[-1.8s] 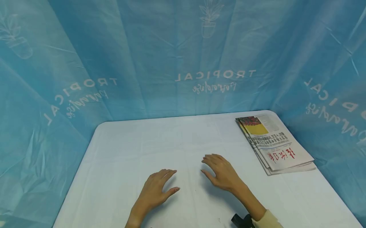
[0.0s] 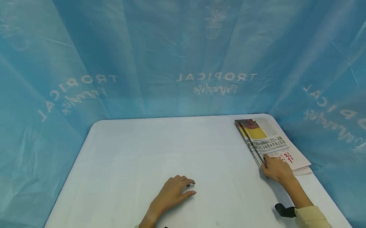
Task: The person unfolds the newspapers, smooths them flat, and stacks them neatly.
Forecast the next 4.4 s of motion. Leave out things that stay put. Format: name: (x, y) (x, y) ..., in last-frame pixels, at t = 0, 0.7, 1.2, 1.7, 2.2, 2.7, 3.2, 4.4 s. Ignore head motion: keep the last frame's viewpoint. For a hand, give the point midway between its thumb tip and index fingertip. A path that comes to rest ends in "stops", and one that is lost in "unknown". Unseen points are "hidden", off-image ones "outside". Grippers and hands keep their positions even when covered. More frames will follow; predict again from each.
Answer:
Chinese newspaper with red masthead: (273, 141) (262, 147) (244, 158) (229, 159) (223, 160) (214, 163) (211, 166) (193, 182)
left hand: (196, 189) (209, 175) (209, 174) (206, 166) (201, 162) (195, 158) (189, 160) (169, 166)
right hand: (265, 162) (259, 168) (235, 178) (221, 185) (216, 188) (207, 193) (198, 196) (208, 188)

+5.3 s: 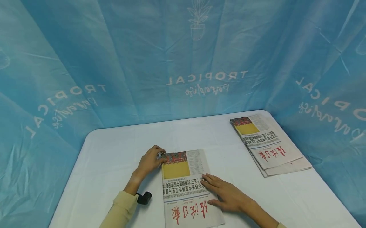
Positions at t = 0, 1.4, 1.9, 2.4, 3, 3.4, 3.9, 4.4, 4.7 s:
Chinese newspaper with red masthead: (188, 186) (189, 184) (190, 184) (189, 183) (196, 185) (189, 187) (181, 188) (182, 190) (183, 191)
left hand: (167, 157) (177, 154) (178, 153) (172, 156) (169, 158) (168, 160) (151, 173) (141, 168) (141, 170)

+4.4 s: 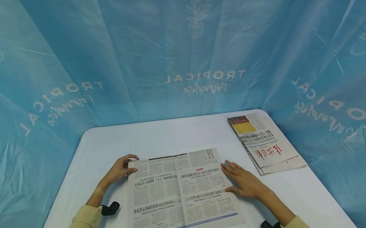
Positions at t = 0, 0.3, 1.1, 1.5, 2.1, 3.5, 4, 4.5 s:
Chinese newspaper with red masthead: (180, 189) (180, 189) (181, 188) (180, 189) (180, 188) (180, 191) (178, 192) (178, 173)
left hand: (139, 166) (139, 169) (136, 173) (139, 174) (138, 175) (140, 183) unknown
right hand: (224, 179) (225, 180) (225, 175) (220, 166) (219, 167) (219, 173) (222, 174) (220, 158)

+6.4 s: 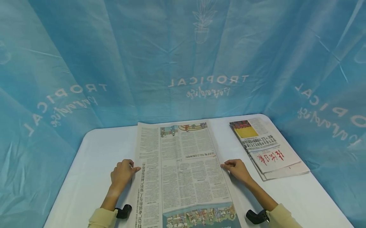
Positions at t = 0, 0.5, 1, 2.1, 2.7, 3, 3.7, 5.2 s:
left hand: (137, 169) (149, 161) (191, 155) (216, 153) (219, 155) (217, 156) (210, 154) (183, 160)

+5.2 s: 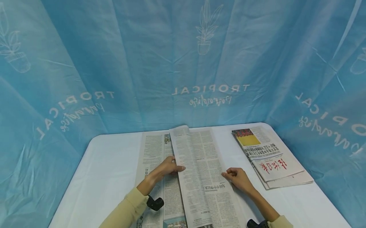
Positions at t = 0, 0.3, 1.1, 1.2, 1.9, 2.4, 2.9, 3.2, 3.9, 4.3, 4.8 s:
Chinese newspaper with red masthead: (186, 175) (185, 176) (183, 176) (181, 176) (175, 176) (170, 177) (166, 177) (162, 177) (161, 177) (163, 177) (165, 177)
left hand: (185, 166) (179, 166) (145, 176) (140, 177) (118, 183) (103, 184) (94, 185) (85, 187) (75, 187) (73, 183) (74, 182)
right hand: (224, 176) (225, 176) (230, 176) (230, 176) (235, 175) (237, 174) (240, 174) (242, 173) (247, 172) (252, 173) (254, 174)

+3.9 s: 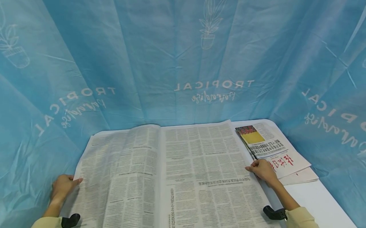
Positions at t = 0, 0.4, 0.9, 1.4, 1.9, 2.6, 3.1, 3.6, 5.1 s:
Chinese newspaper with red masthead: (271, 147) (271, 147) (271, 147) (271, 147) (271, 147) (271, 147) (271, 147) (273, 148) (257, 159)
left hand: (78, 183) (76, 180) (76, 179) (76, 176) (75, 176) (111, 170) (156, 174) (174, 175) (182, 176)
right hand: (250, 170) (255, 170) (257, 172) (258, 172) (258, 172) (266, 169) (270, 169) (273, 170) (252, 182)

